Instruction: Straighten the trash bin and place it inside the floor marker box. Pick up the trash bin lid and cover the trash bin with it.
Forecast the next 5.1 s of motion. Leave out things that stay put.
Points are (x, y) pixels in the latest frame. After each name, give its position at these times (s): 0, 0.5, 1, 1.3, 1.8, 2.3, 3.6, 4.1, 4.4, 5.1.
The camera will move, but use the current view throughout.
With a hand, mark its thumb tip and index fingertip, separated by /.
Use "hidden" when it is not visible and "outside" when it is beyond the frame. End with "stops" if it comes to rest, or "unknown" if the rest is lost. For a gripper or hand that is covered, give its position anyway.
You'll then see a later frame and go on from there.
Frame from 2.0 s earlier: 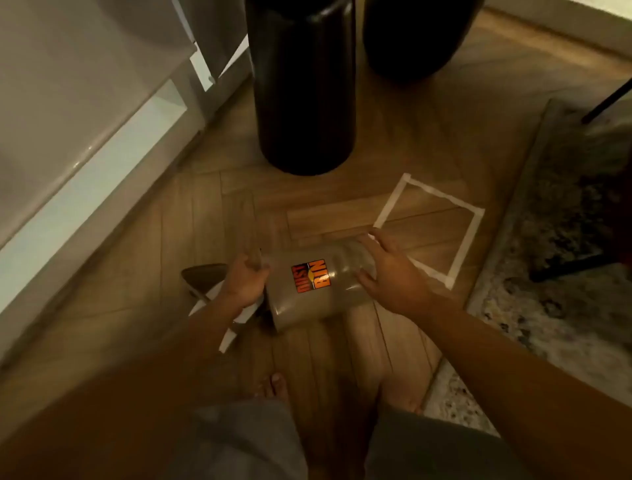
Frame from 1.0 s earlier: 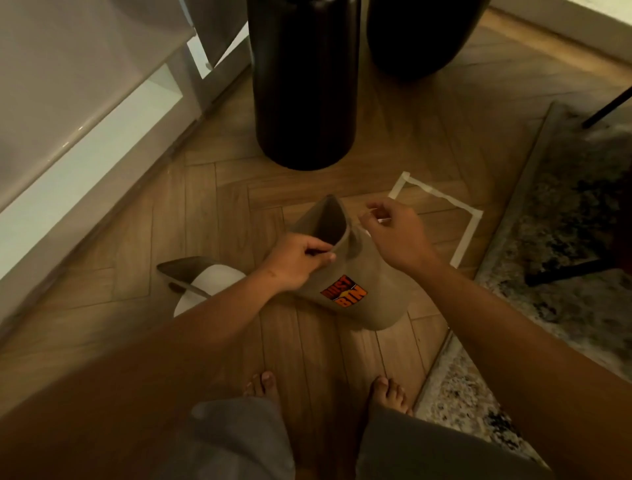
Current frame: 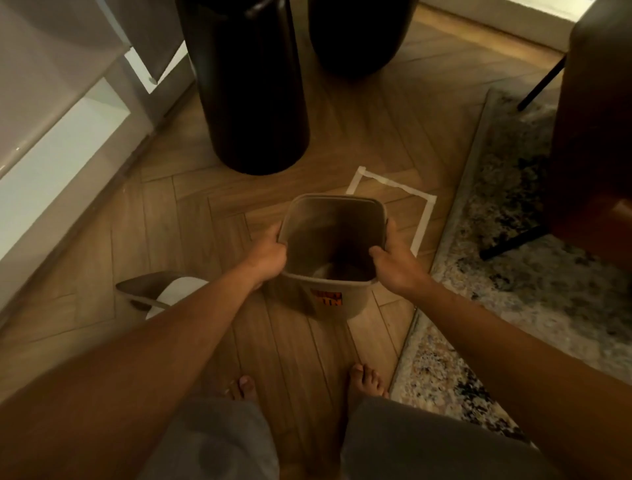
beige plastic trash bin with DUST BIN sticker: (333, 255) (366, 267) (378, 285) (377, 290) (367, 289) stops
beige bin lid with white swing flap: (170, 293) (170, 293) (170, 293) (170, 293) (170, 293) (170, 293) (156, 319) (151, 315) (175, 286) (325, 243)
left hand: (287, 242)/(294, 223) (328, 275)/(324, 220) (345, 333)/(339, 239) (342, 335)/(339, 242) (327, 270)/(306, 228) (195, 249)/(176, 237) (117, 315)/(109, 314) (114, 262)/(107, 252) (122, 225)/(123, 212) (275, 204)/(265, 196)
right hand: (374, 250)/(373, 214) (387, 303)/(422, 236) (394, 350)/(438, 267) (396, 357)/(438, 273) (398, 281)/(437, 239) (303, 234)/(329, 181) (175, 319)/(183, 325) (151, 290)/(163, 295) (146, 221)/(175, 239) (401, 137)/(394, 179)

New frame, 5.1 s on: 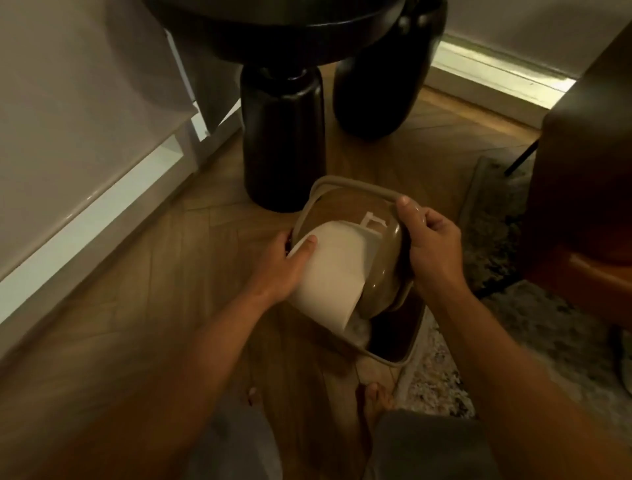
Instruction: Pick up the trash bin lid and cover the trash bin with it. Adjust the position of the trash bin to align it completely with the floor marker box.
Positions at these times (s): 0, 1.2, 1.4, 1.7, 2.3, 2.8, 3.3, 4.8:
beige bin lid with white swing flap: (348, 262) (418, 241) (413, 222) (402, 218) (435, 263) (418, 265) (400, 288) (393, 306)
left hand: (313, 234)/(302, 228) (388, 220)/(367, 239) (384, 218)/(358, 240) (380, 206)/(360, 226) (417, 232)/(365, 218) (391, 233)/(367, 225) (370, 272)/(363, 255) (360, 294)/(355, 275)
right hand: (401, 198)/(396, 223) (461, 252)/(456, 243) (430, 256)/(431, 248) (395, 272)/(402, 263) (459, 248)/(476, 232) (431, 267)/(454, 240) (414, 296)/(436, 267) (397, 341)/(428, 291)

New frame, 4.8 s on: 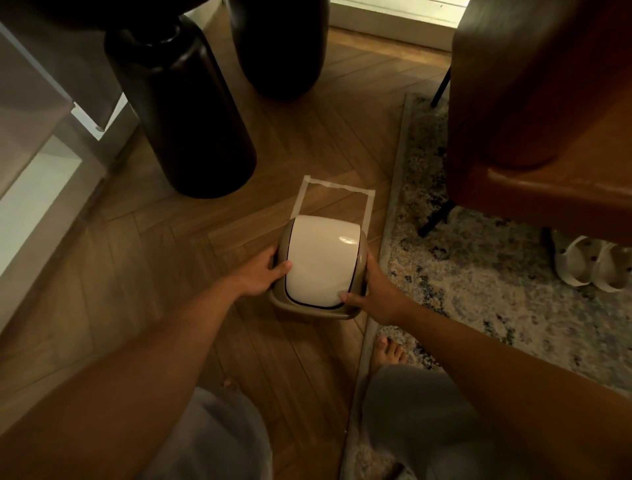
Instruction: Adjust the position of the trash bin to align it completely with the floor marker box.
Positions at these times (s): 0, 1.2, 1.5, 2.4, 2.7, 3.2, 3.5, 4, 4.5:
beige plastic trash bin with DUST BIN sticker: (316, 313) (311, 289) (312, 260) (333, 183) (333, 172) (334, 170) (334, 167) (335, 169) (335, 184)
beige bin lid with white swing flap: (321, 265) (320, 246) (320, 221) (339, 142) (341, 129) (341, 130) (342, 127) (342, 123) (344, 143)
left hand: (291, 261)/(286, 243) (284, 236)/(283, 234) (287, 212)/(284, 209) (315, 134)/(311, 134) (316, 125)/(311, 123) (320, 121)/(313, 123) (322, 119)/(310, 110) (318, 128)/(313, 121) (319, 140)/(316, 136)
right hand: (336, 297)/(360, 240) (332, 262)/(360, 242) (331, 236)/(357, 217) (348, 153)/(371, 141) (350, 140)/(370, 131) (348, 148)/(366, 128) (349, 129)/(371, 110) (360, 131)/(370, 124) (359, 149)/(368, 141)

